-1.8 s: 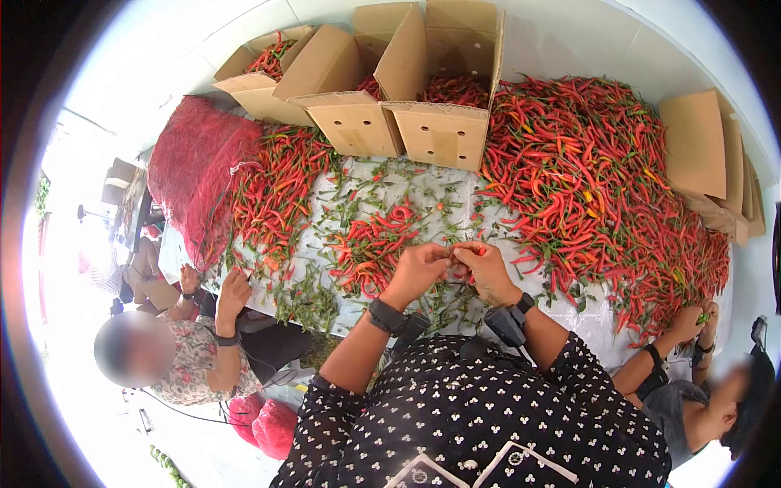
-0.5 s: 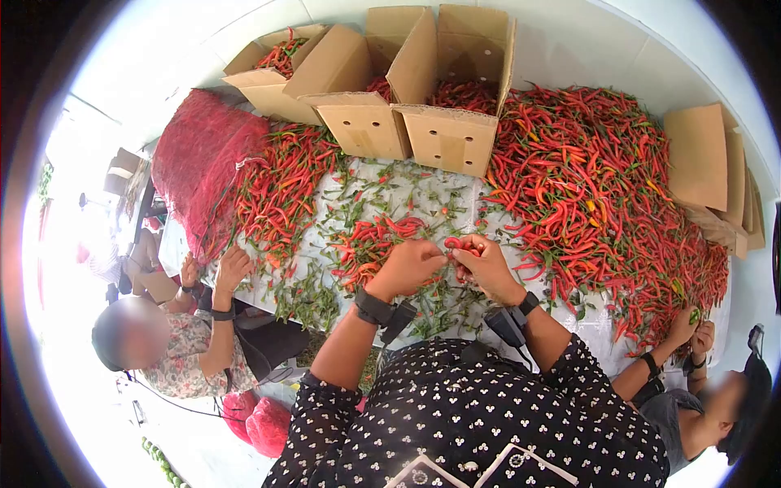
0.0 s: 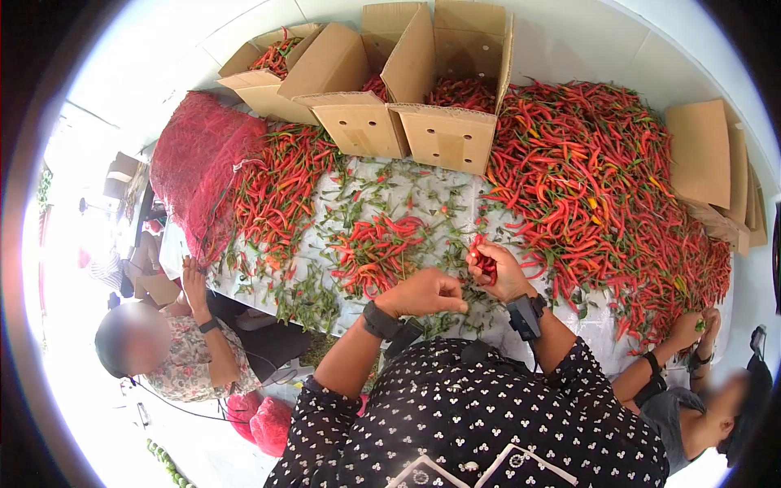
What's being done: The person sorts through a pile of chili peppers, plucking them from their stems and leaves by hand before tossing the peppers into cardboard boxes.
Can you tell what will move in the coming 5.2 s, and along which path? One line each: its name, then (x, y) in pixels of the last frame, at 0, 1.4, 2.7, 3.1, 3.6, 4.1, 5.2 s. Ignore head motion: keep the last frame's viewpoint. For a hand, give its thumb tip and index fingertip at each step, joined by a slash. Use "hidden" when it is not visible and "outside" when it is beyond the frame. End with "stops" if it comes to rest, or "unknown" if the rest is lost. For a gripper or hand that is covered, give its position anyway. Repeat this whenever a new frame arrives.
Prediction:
handful of red chili peppers: (483, 260) (462, 257) (458, 257) (459, 250) (475, 267) (475, 257) (377, 8)
left hand: (460, 306)/(452, 308) (440, 272)/(438, 272) (423, 241)/(428, 235) (436, 260)/(435, 259) (451, 271)/(453, 270) (408, 207)/(404, 201) (381, 274)/(383, 270)
right hand: (480, 246)/(475, 251) (453, 252)/(448, 255) (448, 254)/(443, 255) (447, 255)/(446, 253) (467, 246)/(461, 253) (472, 245)/(465, 240) outside/(358, 7)

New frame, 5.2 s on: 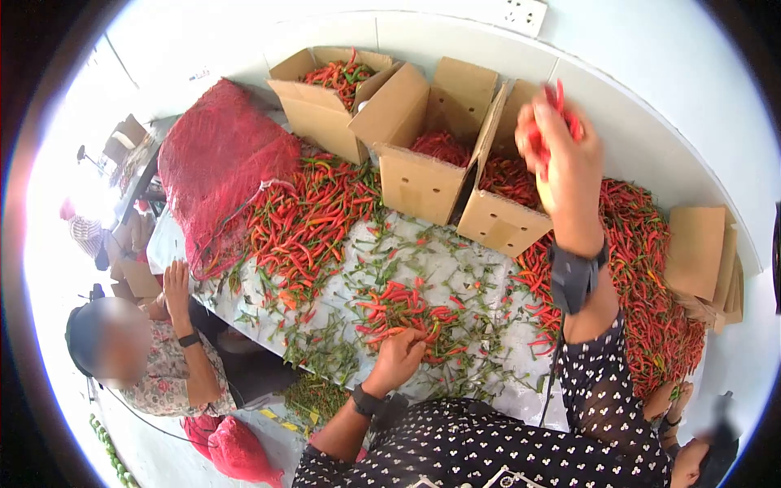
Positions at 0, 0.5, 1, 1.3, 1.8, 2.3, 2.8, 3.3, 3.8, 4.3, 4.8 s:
red chili pepper with green stem: hidden (435, 330) (553, 169) hidden hidden hidden hidden hidden hidden hidden hidden
small bunch of red chili peppers: hidden hidden hidden hidden hidden (457, 319) (462, 314) (467, 315) (489, 327) stops
left hand: (421, 342)/(421, 337) (428, 338)/(428, 338) (444, 310)/(437, 304) (442, 321)/(439, 312) (443, 323)/(438, 315) (451, 328)/(447, 318) (466, 322)/(467, 319) (467, 321)/(466, 316) (479, 329)/(490, 306) (486, 336)/(489, 320) (480, 335)/(487, 315)
right hand: (541, 102)/(528, 105) (453, 309)/(453, 304) (546, 178)/(550, 163) (504, 290)/(501, 285) (460, 326)/(461, 323) (469, 334)/(470, 328) (472, 330)/(468, 323) (490, 326)/(490, 314) (503, 307)/(484, 310) (486, 322)/(476, 309) (484, 322)/(479, 310)

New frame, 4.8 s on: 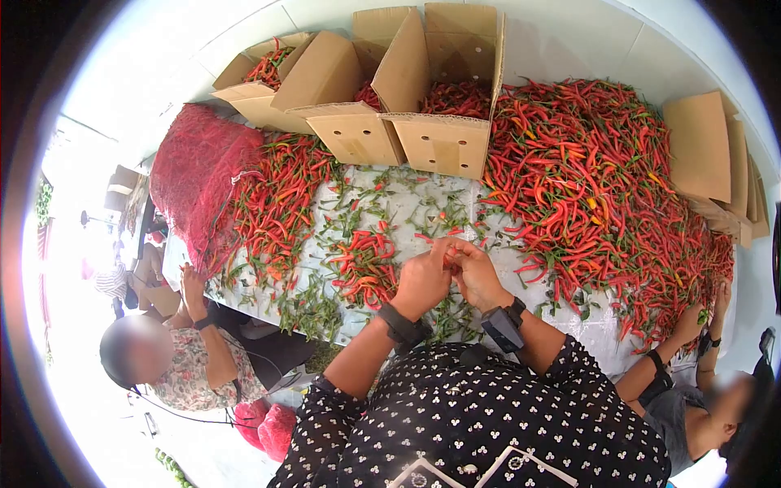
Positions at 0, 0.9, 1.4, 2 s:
small bunch of red chili peppers: (451, 257) (475, 266) (477, 276) (452, 307)
left hand: (445, 267)/(447, 244) (416, 239)/(413, 237) (448, 290)/(438, 285) (430, 288)/(425, 289)
right hand: (452, 254)/(444, 241) (473, 249)/(464, 254) (473, 256)/(469, 270) (437, 299)/(442, 307)

